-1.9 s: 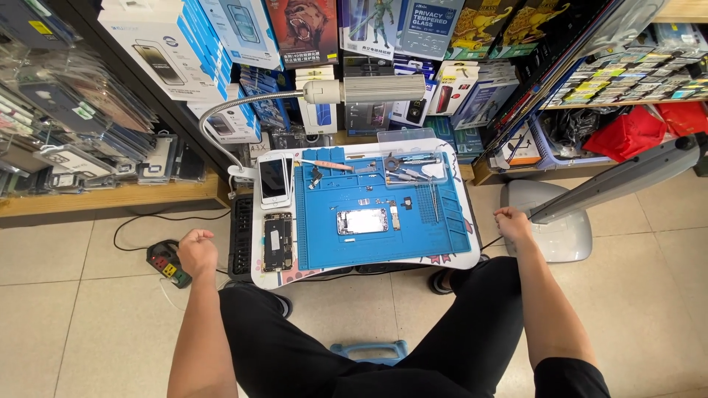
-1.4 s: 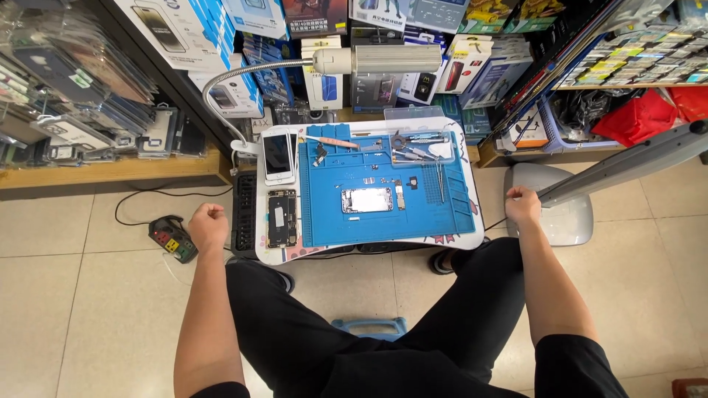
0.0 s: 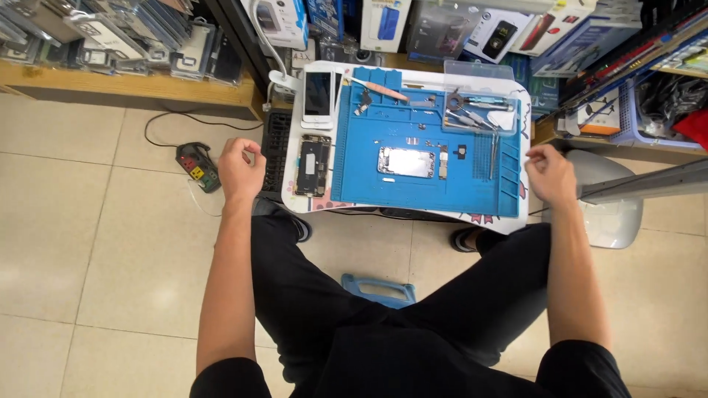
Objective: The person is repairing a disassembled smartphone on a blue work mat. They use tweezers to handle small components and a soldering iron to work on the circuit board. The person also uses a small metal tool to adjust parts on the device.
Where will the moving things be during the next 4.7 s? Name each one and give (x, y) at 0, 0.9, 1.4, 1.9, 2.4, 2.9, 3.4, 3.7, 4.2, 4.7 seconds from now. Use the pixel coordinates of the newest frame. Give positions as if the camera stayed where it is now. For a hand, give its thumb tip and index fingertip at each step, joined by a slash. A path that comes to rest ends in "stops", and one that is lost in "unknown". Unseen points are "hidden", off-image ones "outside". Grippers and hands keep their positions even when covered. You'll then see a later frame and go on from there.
metal tweezers: (493, 155) (493, 161) (459, 139) (431, 149) (427, 151) (426, 149) (424, 150) (425, 149) (424, 133) (421, 136)
left hand: (257, 155)/(258, 153) (385, 146)/(388, 142) (391, 166)/(391, 154) (395, 161)/(396, 150) (395, 159)/(400, 149) (395, 160)/(399, 149) (394, 159)/(399, 149) (395, 160)/(399, 149) (384, 166)/(387, 153) (385, 167)/(387, 155)
right hand: (532, 164)/(527, 155) (495, 151)/(498, 144) (457, 134)/(461, 117) (417, 144)/(418, 143) (415, 143)/(417, 143) (415, 142)/(416, 143) (413, 143)/(415, 144) (413, 142)/(414, 144) (410, 127)/(407, 131) (407, 129)/(405, 134)

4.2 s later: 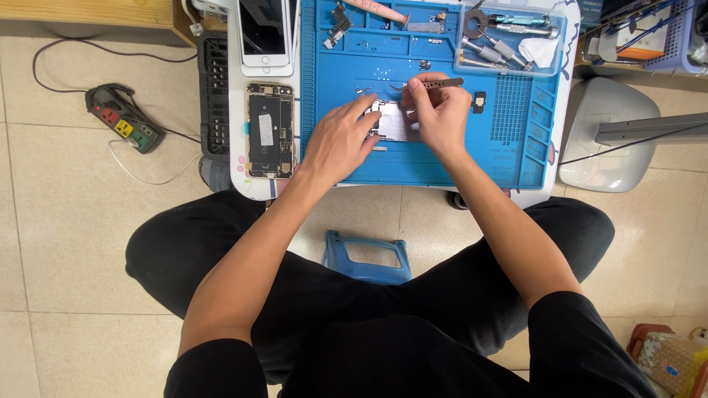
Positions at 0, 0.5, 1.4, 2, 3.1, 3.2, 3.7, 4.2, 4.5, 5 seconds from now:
metal tweezers: (431, 84) (425, 89) (420, 91) (420, 91) (420, 91) (419, 91) (418, 92) (416, 93) (427, 91) (434, 108)
left hand: (373, 138)/(378, 118) (375, 138)/(377, 120) (377, 136)/(378, 119) (377, 136)/(378, 120) (378, 135)/(379, 119) (377, 136)/(379, 120) (378, 136)/(379, 119) (378, 136)/(379, 120) (382, 134)/(375, 121) (386, 127)/(390, 113)
right hand: (413, 81)/(408, 87) (408, 82)/(404, 90) (403, 88)/(400, 91) (404, 88)/(402, 91) (403, 88)/(401, 90) (404, 88)/(401, 91) (403, 90)/(401, 91) (402, 89)/(401, 90) (411, 87)/(411, 91) (420, 106)/(420, 104)

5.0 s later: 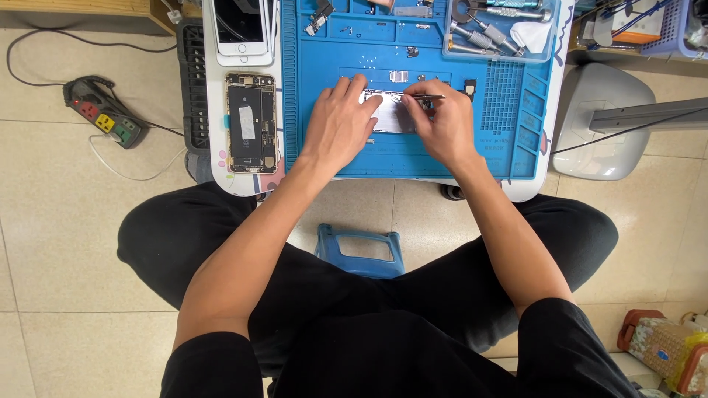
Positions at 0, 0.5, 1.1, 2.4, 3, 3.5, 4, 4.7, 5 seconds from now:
metal tweezers: (420, 97) (418, 96) (418, 97) (418, 93) (419, 93) (414, 79) (409, 81) (407, 82) (400, 85)
right hand: (406, 96)/(406, 93) (405, 94)/(404, 92) (405, 95)/(404, 93) (403, 94)/(401, 92) (405, 92)/(404, 93) (400, 77)/(393, 77) (392, 76)/(389, 83) (392, 76)/(390, 77) (385, 80)/(384, 76)

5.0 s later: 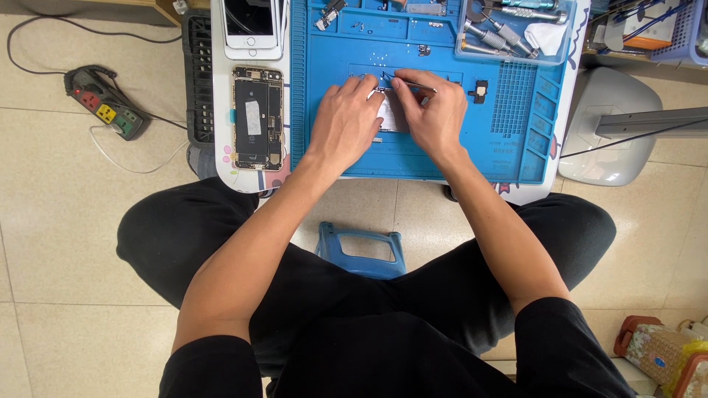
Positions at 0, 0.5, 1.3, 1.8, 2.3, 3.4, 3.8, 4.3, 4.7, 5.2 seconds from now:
phone screen assembly with metal backplate: (393, 113) (394, 112) (394, 112) (394, 112) (399, 111) (405, 116) (400, 121) (403, 111) (405, 110) (406, 105)
metal tweezers: (412, 84) (418, 82) (419, 79) (417, 80) (467, 77) (525, 144) (521, 141) (517, 138) stops
left hand: (378, 117)/(374, 104) (377, 117)/(374, 104) (378, 120)/(373, 106) (378, 120)/(373, 105) (380, 121)/(374, 106) (386, 126)/(393, 89) (384, 126)/(393, 103) (360, 113)/(377, 93) (350, 107)/(378, 88) (362, 112)/(380, 84)
right hand: (397, 78)/(396, 74) (404, 74)/(401, 78) (403, 75)/(399, 79) (403, 75)/(399, 80) (444, 66)/(440, 57) (515, 112)/(521, 112) (433, 112)/(430, 109) (433, 104)/(433, 106) (469, 60)/(468, 58) (513, 37)/(524, 26)

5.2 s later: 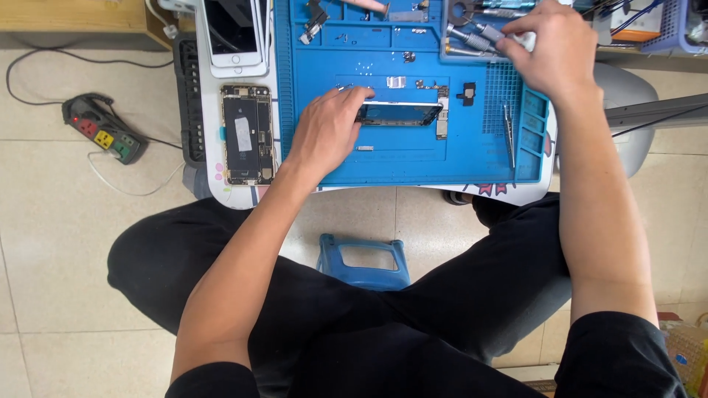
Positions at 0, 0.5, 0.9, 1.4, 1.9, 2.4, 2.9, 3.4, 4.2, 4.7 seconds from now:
phone screen assembly with metal backplate: (396, 113) (398, 112) (386, 114) (384, 112) (381, 112) stops
silver precision screwdriver: (498, 36) (536, 23) (410, 106) (403, 106) (398, 106) (395, 106) (388, 103) (393, 108) (390, 110) (388, 111)
left hand: (353, 122)/(368, 94) (350, 119)/(369, 93) (363, 125)/(363, 105) (362, 125)/(357, 109) (363, 125)/(357, 110) (362, 124)/(357, 110) (361, 125)/(355, 111) (362, 124)/(356, 110) (370, 114)/(362, 110) (372, 114)/(360, 113)
right hand: (499, 39)/(509, 27) (518, 22)/(523, 26) (404, 105)/(408, 107) (396, 104)/(403, 102) (391, 104)/(399, 103) (388, 105)/(392, 99) (381, 90)/(390, 96) (380, 100)/(386, 85) (395, 104)/(384, 95) (373, 113)/(382, 104)

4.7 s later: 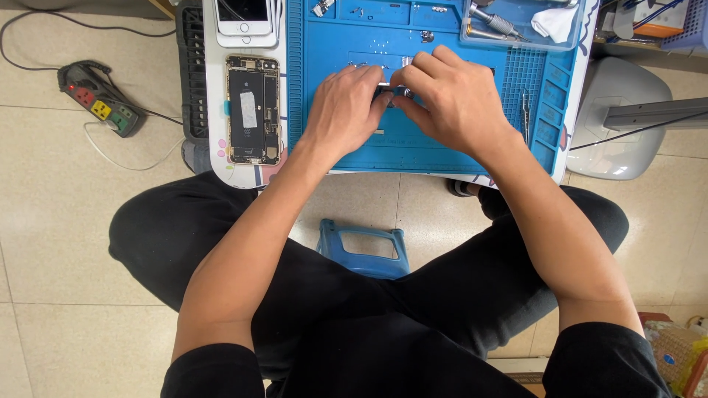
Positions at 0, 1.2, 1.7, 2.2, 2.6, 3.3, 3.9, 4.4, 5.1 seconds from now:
phone screen assembly with metal backplate: (393, 95) (393, 95) (390, 96) (394, 94) (398, 96) (401, 100) (409, 100) stops
silver precision screwdriver: (405, 92) (411, 96) (409, 103) (412, 103) (418, 101) (416, 105) (441, 101) (445, 96) (463, 82)
left hand: (387, 95)/(373, 93) (380, 105)/(373, 94) (388, 112)/(373, 88) (392, 113)/(375, 84) (394, 111)/(379, 86) (393, 112)/(394, 93) (390, 113)/(396, 90) (397, 113)/(394, 85) (391, 108)/(398, 83)
right hand: (389, 93)/(400, 84) (406, 99)/(403, 85) (400, 107)/(399, 94) (400, 110)/(410, 94) (406, 107)/(418, 92) (403, 109)/(415, 95) (422, 102)/(430, 88) (426, 99)/(431, 86) (441, 88)/(459, 81)

